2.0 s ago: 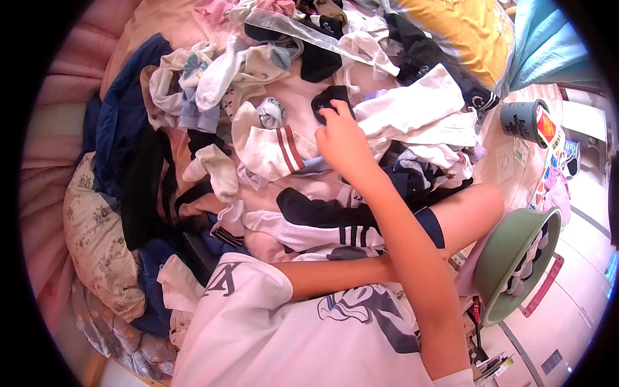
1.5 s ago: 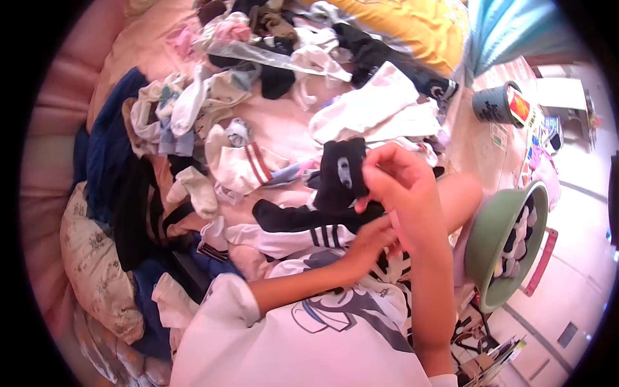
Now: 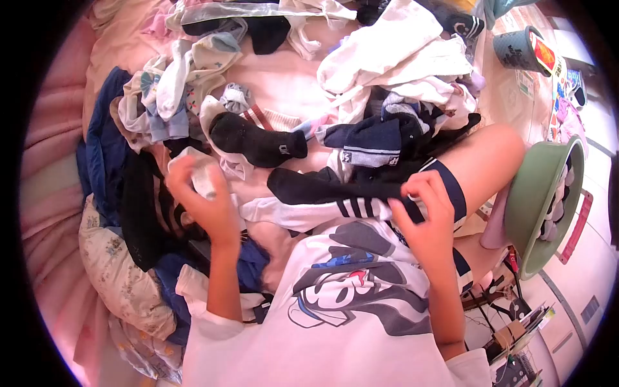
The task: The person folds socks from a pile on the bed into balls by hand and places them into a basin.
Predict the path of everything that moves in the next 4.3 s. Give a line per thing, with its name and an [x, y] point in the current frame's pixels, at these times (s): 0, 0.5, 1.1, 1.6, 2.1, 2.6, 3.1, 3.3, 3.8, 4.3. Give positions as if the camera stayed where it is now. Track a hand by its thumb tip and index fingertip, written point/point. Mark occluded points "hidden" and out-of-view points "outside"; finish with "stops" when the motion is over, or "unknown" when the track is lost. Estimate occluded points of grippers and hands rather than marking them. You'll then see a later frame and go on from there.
second black ankle sock with white logo: hidden hidden hidden hidden [394, 187] [395, 184] [473, 211] [470, 211] [458, 234] [423, 194]
long black sock: [334, 188] [346, 302] [378, 194] [396, 173] [427, 105] [402, 100] stops
white sock with black stripes: [314, 213] [320, 241] [182, 187] [171, 224] stops
dark dotted sock with grey cuff: hidden [352, 195] [352, 195] [352, 195] [357, 195] [293, 176] [294, 186] [312, 184] [312, 184] [311, 166]
left hand: [229, 170]/[200, 157] [281, 276]/[286, 263] [156, 192]/[163, 186] [145, 231]/[137, 229] [360, 204]/[352, 189] [261, 209]/[273, 207] [268, 216]/[271, 206] [282, 222]/[270, 209] [416, 246]/[435, 234] [327, 207]/[321, 188]
right hand: [397, 202]/[409, 197] [416, 334]/[424, 322] [438, 206]/[446, 188] [457, 189]/[486, 127] [498, 154]/[517, 126] [392, 199]/[403, 174] [512, 213]/[498, 192] [503, 214]/[491, 196] [477, 228]/[477, 216] [442, 200]/[449, 190]

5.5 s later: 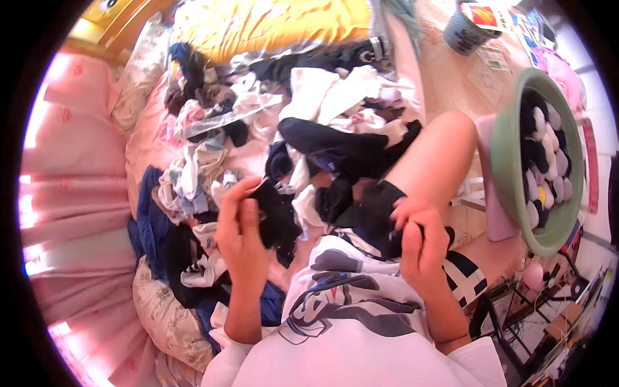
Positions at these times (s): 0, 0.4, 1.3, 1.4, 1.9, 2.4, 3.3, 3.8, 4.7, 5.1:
black ankle sock with white logo: [274, 213] [460, 222] [490, 244] [485, 231] [466, 225] [477, 211] [471, 230] [470, 235] [480, 232] [468, 227]
second black ankle sock with white logo: [381, 223] [487, 265] [501, 288] [497, 288] [487, 280] [510, 268] [500, 262] [503, 257] [502, 239] [485, 233]
left hand: [251, 197]/[253, 180] [454, 241]/[481, 209] [447, 202]/[452, 193] [467, 224]/[461, 226] [482, 222]/[481, 215] [487, 228]/[500, 208] [480, 238]/[485, 228] [479, 244]/[482, 235] [478, 235]/[480, 233] [472, 209]/[479, 215]
right hand: [398, 216]/[405, 219] [476, 252]/[498, 210] [511, 256]/[499, 255] [505, 258]/[494, 253] [488, 266]/[489, 249] [508, 266]/[522, 242] [500, 265]/[515, 249] [501, 255]/[512, 244] [478, 255]/[501, 241] [473, 252]/[487, 246]

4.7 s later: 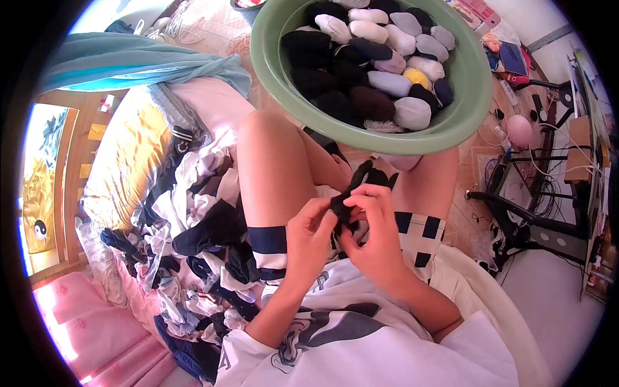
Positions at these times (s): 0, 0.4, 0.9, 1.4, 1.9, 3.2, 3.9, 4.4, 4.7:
black ankle sock with white logo: [348, 198] [336, 202] [345, 217] [345, 202] [340, 200] [346, 216] [338, 202] [337, 201] [350, 213]
second black ankle sock with white logo: [368, 189] [344, 200] [349, 218] [346, 202] [342, 200] [346, 216] [338, 202] [337, 201] [350, 213]
left hand: [332, 212]/[338, 205] [301, 198]/[318, 192] [349, 230]/[347, 215] [335, 212]/[329, 195] [325, 209]/[318, 192] [326, 206]/[332, 192] [346, 215]/[325, 194] [327, 209]/[303, 174] [331, 215]/[328, 184]
right hand: [350, 230]/[350, 201] [353, 225]/[359, 209] [381, 212]/[375, 199] [344, 229]/[357, 206] [354, 208]/[367, 178] [373, 201]/[372, 192] [356, 211]/[375, 180] [348, 225]/[360, 204] [385, 202]/[386, 193]

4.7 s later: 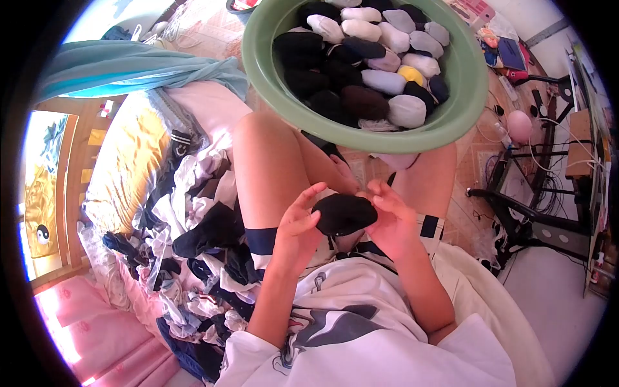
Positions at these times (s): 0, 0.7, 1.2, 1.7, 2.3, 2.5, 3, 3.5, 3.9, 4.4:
black ankle sock with white logo: [343, 214] [329, 210] [335, 196] [335, 212] [337, 203] [336, 215] [311, 231] [318, 201] [415, 59] [402, 54]
second black ankle sock with white logo: [343, 214] [329, 210] [335, 196] [335, 212] [337, 203] [336, 215] [311, 231] [318, 201] [415, 59] [402, 54]
left hand: [324, 216]/[322, 185] [337, 219]/[323, 195] [328, 207]/[318, 180] [312, 202]/[306, 181] [344, 210]/[335, 182] [331, 213]/[330, 187] [284, 206]/[295, 200] [292, 208]/[307, 163] [320, 211]/[331, 191] [361, 233]/[363, 229]
right hand: [378, 202]/[380, 193] [343, 216]/[354, 186] [348, 214]/[362, 189] [365, 207]/[367, 196] [357, 205]/[365, 186] [343, 223]/[353, 196] [328, 225]/[353, 206] [325, 233]/[328, 183] [417, 76]/[421, 57] [409, 63]/[401, 44]

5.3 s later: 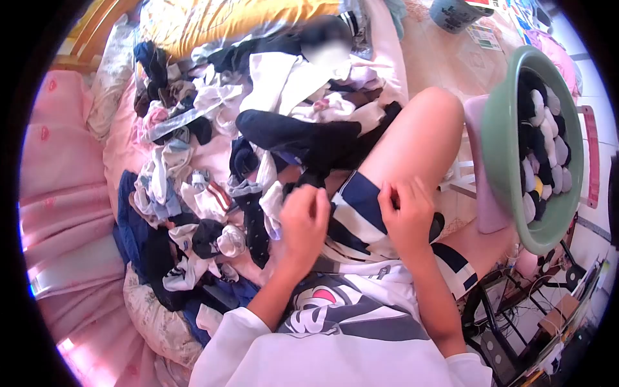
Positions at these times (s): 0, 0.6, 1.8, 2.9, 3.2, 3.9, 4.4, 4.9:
long black sock: [295, 134] [317, 129] [349, 160] [359, 257] [359, 244] [353, 237] stops
plain black sock: [309, 181] [282, 211] [249, 217] [329, 229] [272, 227] [390, 254] [422, 279] [422, 284]
left hand: [324, 197]/[319, 205] [243, 192]/[256, 190] [237, 220]/[243, 197] [312, 270]/[318, 258] [241, 240]/[244, 229] [378, 288]/[390, 277] [411, 254]/[416, 253] [417, 252]/[420, 244]
right hand: [387, 187]/[394, 193] [368, 124]/[376, 121] [402, 156]/[402, 142] [364, 285]/[367, 277] [437, 235]/[442, 227] [417, 298]/[421, 287] [433, 297]/[451, 280] [441, 296]/[446, 282]

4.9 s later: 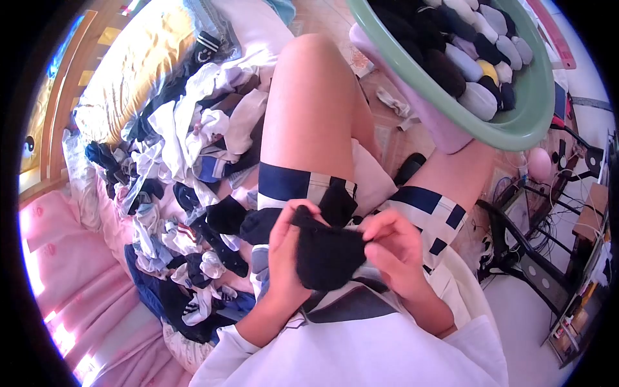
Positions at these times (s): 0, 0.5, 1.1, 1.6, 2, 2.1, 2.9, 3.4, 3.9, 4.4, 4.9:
plain black sock: [327, 252] [338, 206] [343, 221] [366, 192] [329, 200] [327, 202] [351, 201] [375, 202] [345, 207] [319, 199] [293, 168]
left hand: [304, 218]/[313, 207] [303, 208]/[296, 189] [281, 183]/[286, 178] [324, 192]/[333, 185] [294, 182]/[302, 181] [292, 183]/[300, 182] [321, 182]/[326, 183] [345, 207]/[344, 203] [296, 177]/[315, 192] [251, 168]/[262, 161] [209, 150]/[214, 146]
right hand: [362, 259]/[365, 239] [353, 248]/[359, 230] [392, 227]/[368, 205] [373, 241]/[373, 225] [373, 220]/[358, 213] [369, 217]/[354, 212] [399, 201]/[385, 195] [411, 200]/[399, 195] [395, 194]/[388, 179] [385, 205]/[384, 187] [376, 187]/[378, 147]

